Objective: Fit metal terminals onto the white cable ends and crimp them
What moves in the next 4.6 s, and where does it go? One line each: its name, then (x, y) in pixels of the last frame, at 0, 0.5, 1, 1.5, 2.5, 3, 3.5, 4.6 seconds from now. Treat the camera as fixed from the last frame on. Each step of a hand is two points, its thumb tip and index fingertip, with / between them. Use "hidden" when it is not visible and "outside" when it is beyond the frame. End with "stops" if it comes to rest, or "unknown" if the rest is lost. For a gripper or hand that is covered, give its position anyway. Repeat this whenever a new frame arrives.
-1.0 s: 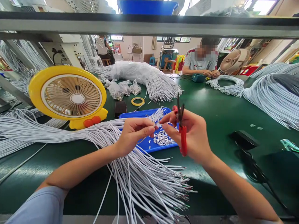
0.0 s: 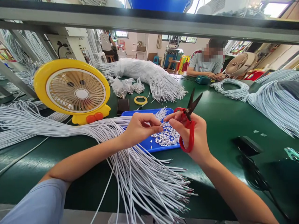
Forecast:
red-handled scissors: (188, 116) (183, 123) (183, 116) (188, 129) (188, 126) (189, 127) (189, 127) (163, 149)
white cable: (149, 129) (149, 131) (150, 135) (162, 177) hidden hidden hidden hidden
white cable: hidden hidden hidden hidden hidden (137, 125) (139, 125) (146, 125)
left hand: (169, 132)/(162, 129) (169, 133)/(160, 129) (169, 130)/(163, 133) (176, 187)/(173, 188) (138, 124)/(137, 122) (136, 123)/(137, 123) (137, 122)/(136, 123) (153, 112)/(155, 119)
right hand: (168, 119)/(175, 121) (161, 126)/(171, 127) (161, 123)/(172, 122) (180, 131)/(183, 131) (181, 128)/(183, 127) (179, 128)/(184, 130) (179, 128)/(184, 130) (166, 152)/(166, 153)

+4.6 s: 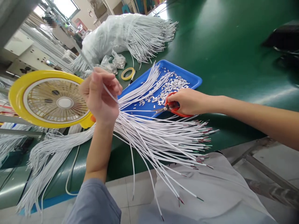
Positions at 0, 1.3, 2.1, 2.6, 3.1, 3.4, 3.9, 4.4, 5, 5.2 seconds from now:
red-handled scissors: (169, 107) (188, 75) (180, 83) (180, 90) (174, 95) (174, 97) (174, 98) (186, 76) (184, 86) (184, 86)
white cable: (108, 92) (160, 110) (160, 107) (154, 108) (154, 104) (154, 103) (153, 103) (158, 106) (160, 107) (160, 109)
left hand: (102, 70)/(116, 79) (171, 103)/(169, 105) (170, 100)/(168, 101) (163, 95)/(164, 97) (165, 97)/(166, 98) (164, 97)/(166, 99) (166, 97)/(166, 100) (169, 100)/(167, 103) (172, 103)/(169, 104) (172, 103)/(170, 106)
right hand: (174, 109)/(173, 110) (172, 91)/(179, 92) (165, 99)/(173, 97) (169, 96)/(176, 94) (169, 103)/(178, 98) (168, 106)/(179, 100) (166, 109)/(180, 101) (171, 93)/(178, 90) (167, 100)/(177, 95) (168, 100)/(176, 96)

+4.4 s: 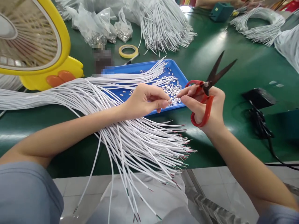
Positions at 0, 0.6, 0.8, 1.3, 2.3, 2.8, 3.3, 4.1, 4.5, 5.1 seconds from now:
red-handled scissors: (207, 87) (202, 97) (201, 97) (205, 92) (199, 85) (206, 78) (208, 79) (209, 77) (209, 79) (204, 80)
white cable: (158, 105) (159, 107) (159, 109) (156, 106) (162, 117) (166, 153) hidden hidden hidden hidden
white cable: hidden hidden hidden hidden hidden hidden hidden (144, 87) (158, 93) (172, 125)
left hand: (177, 105)/(169, 107) (176, 109)/(170, 109) (176, 110)/(170, 111) (171, 106)/(166, 106) (172, 117)/(173, 121) (178, 164)/(171, 160) (163, 99)/(157, 102) (134, 90)/(134, 91) (152, 103)/(151, 103) (181, 136)/(169, 139)
right hand: (178, 97)/(188, 98) (172, 104)/(185, 103) (172, 104)/(184, 103) (178, 97)/(184, 100) (188, 86)/(190, 86) (193, 82)/(196, 82) (193, 81)/(197, 82) (193, 81)/(197, 83) (194, 81)/(197, 83) (187, 83)/(193, 85)

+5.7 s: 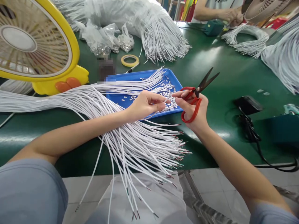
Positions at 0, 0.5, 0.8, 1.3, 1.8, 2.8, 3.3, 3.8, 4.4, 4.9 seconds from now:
red-handled scissors: (197, 93) (195, 96) (190, 100) (196, 99) (191, 102) (172, 106) (174, 105) (196, 97) (192, 103) (192, 102)
white cable: (154, 113) (156, 117) (154, 117) (156, 118) (155, 115) (152, 115) (152, 114) (157, 119) (158, 120) (158, 117)
left hand: (170, 108)/(170, 107) (172, 114)/(169, 115) (175, 111)/(168, 108) (174, 111)/(167, 110) (171, 104)/(170, 104) (166, 105)/(166, 106) (165, 100)/(164, 102) (171, 114)/(169, 115) (171, 115)/(167, 117) (169, 113)/(167, 113)
right hand: (174, 99)/(182, 98) (173, 102)/(182, 104) (170, 105)/(177, 107) (173, 104)/(179, 106) (175, 101)/(181, 106) (161, 113)/(173, 110) (163, 110)/(181, 111) (174, 104)/(181, 104) (168, 111)/(180, 111) (170, 109)/(180, 110)

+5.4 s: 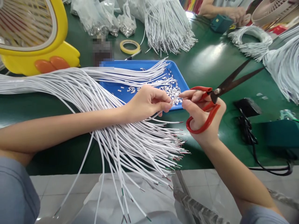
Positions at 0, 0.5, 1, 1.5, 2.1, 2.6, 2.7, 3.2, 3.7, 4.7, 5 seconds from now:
red-handled scissors: (214, 95) (201, 103) (207, 90) (206, 83) (205, 84) (207, 86) (208, 84) (210, 84) (205, 84) (203, 90) (209, 90)
white cable: (157, 114) (160, 115) (156, 114) (163, 155) hidden hidden hidden hidden hidden hidden hidden
white cable: hidden hidden hidden hidden hidden hidden (143, 79) (168, 112) (158, 143) (153, 109) (151, 109)
left hand: (172, 106)/(171, 109) (172, 109)/(168, 118) (174, 106)/(171, 108) (181, 157)/(167, 154) (135, 80)/(133, 82) (130, 81)/(129, 82) (135, 77)/(134, 79) (163, 113)/(158, 117) (152, 137)/(144, 141) (172, 102)/(172, 101) (172, 103)/(167, 101)
right hand: (182, 100)/(191, 104) (171, 107)/(185, 109) (180, 95)/(190, 98) (192, 85)/(196, 87) (190, 84)/(195, 87) (192, 85)/(196, 87) (192, 84)/(197, 87) (193, 84)/(197, 88) (189, 85)/(194, 89) (177, 97)/(182, 98) (179, 98)/(185, 98)

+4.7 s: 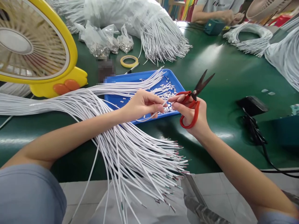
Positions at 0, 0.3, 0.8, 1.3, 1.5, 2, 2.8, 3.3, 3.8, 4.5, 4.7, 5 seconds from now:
red-handled scissors: (193, 96) (197, 97) (191, 98) (196, 96) (194, 98) (191, 102) (193, 101) (174, 105) (171, 107) (171, 109) (174, 106) (193, 96)
white cable: (150, 117) (149, 117) (149, 118) (150, 118) (152, 118) (154, 118) (150, 114) (146, 113) (147, 115) (148, 114) (147, 111) (153, 118)
left hand: (166, 110)/(167, 109) (166, 111)/(162, 109) (166, 114)/(161, 112) (165, 112)/(166, 111) (164, 112)/(167, 114) (165, 113)/(165, 116) (169, 107)/(164, 110) (163, 98)/(162, 104) (163, 103)/(161, 110) (164, 106)/(161, 112) (163, 95)/(161, 102) (170, 110)/(169, 114)
right hand: (171, 104)/(176, 105) (173, 105)/(178, 105) (170, 105)/(177, 106) (174, 103)/(179, 105) (171, 106)/(177, 107) (166, 110)/(177, 110) (170, 107)/(177, 110) (162, 110)/(173, 110) (161, 114)/(171, 112) (158, 117)/(173, 118) (161, 112)/(174, 115) (172, 105)/(179, 106)

